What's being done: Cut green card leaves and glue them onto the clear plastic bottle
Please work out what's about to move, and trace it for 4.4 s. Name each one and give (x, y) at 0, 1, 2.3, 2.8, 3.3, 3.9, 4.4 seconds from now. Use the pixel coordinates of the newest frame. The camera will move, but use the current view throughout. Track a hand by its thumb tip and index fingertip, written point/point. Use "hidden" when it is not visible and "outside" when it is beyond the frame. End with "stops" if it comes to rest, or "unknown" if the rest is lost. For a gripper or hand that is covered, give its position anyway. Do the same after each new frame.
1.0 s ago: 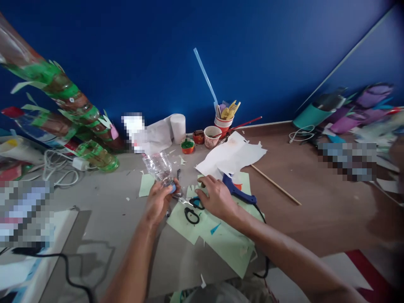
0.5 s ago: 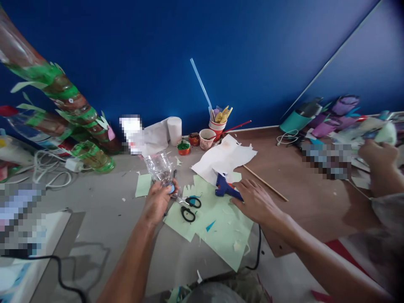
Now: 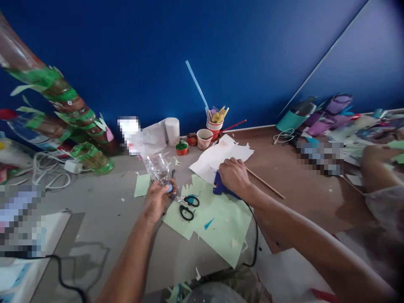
blue hot glue gun: (220, 185) (216, 185) (266, 168) (208, 169) (199, 172) (194, 170) (191, 173)
right hand: (220, 171)/(222, 172) (212, 169)/(211, 169) (252, 185)/(250, 170) (202, 184)/(198, 179) (193, 185)/(191, 182) (188, 184)/(189, 180) (187, 186)/(188, 183)

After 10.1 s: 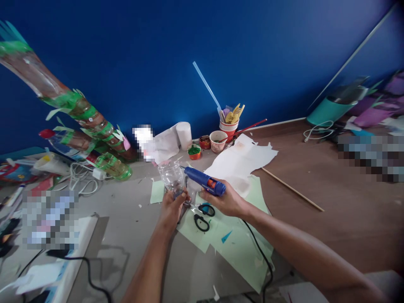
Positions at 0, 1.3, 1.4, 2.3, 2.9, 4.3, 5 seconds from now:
clear plastic bottle: (173, 177) (178, 176) (178, 177) (178, 177) (176, 178) (186, 179) (189, 182)
blue hot glue gun: (205, 181) (240, 188) (239, 188) (225, 193) (228, 199) stops
spiky green card leaf cutout: hidden (201, 198) (201, 198) (201, 198) hidden (194, 167) (193, 168)
left hand: (187, 193)/(186, 191) (187, 194)/(186, 191) (187, 194)/(186, 190) (186, 194)/(185, 188) (185, 193)/(184, 188) (191, 197)/(190, 191) (195, 199)/(194, 193)
right hand: (201, 194)/(208, 194) (241, 195)/(240, 186) (240, 195)/(239, 185) (226, 196)/(222, 187) (204, 197)/(201, 193) (207, 166)/(195, 163) (205, 166)/(197, 162)

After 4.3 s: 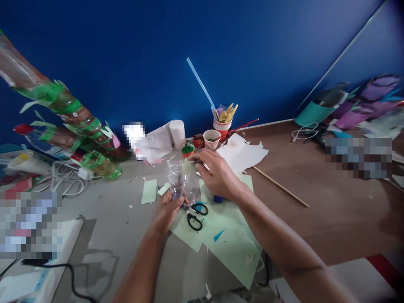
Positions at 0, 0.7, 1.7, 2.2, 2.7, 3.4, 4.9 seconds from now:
right hand: (200, 164)/(188, 161) (199, 165)/(190, 161) (197, 165)/(189, 161) (200, 166)/(190, 161) (199, 166)/(189, 162) (197, 165)/(188, 162) (195, 162)/(195, 150)

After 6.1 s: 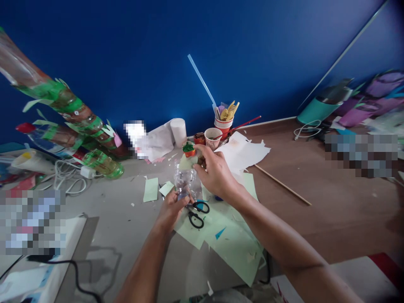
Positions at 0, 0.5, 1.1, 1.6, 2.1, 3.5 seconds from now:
clear plastic bottle: (184, 180) (181, 178) (182, 178) (175, 176) stops
left hand: (189, 197)/(188, 190) (186, 196)/(187, 190) (187, 197)/(187, 190) (184, 190)/(180, 184) (182, 193)/(169, 180) (186, 192)/(178, 184)
right hand: (199, 165)/(193, 148) (199, 163)/(196, 144) (199, 163)/(196, 145) (188, 170)/(187, 170) (186, 170)/(188, 168) (190, 168)/(189, 166)

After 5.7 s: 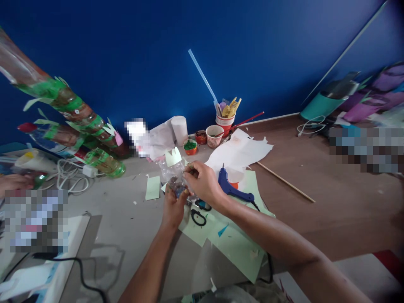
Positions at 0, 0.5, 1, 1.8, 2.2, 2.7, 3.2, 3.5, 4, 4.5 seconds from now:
left hand: (188, 189)/(181, 179) (188, 189)/(181, 177) (187, 190)/(178, 179) (186, 189)/(179, 179) (187, 189)/(186, 186) (188, 189)/(185, 182) (190, 191)/(187, 182) (185, 189)/(180, 179) (189, 190)/(186, 186) (189, 189)/(185, 186)

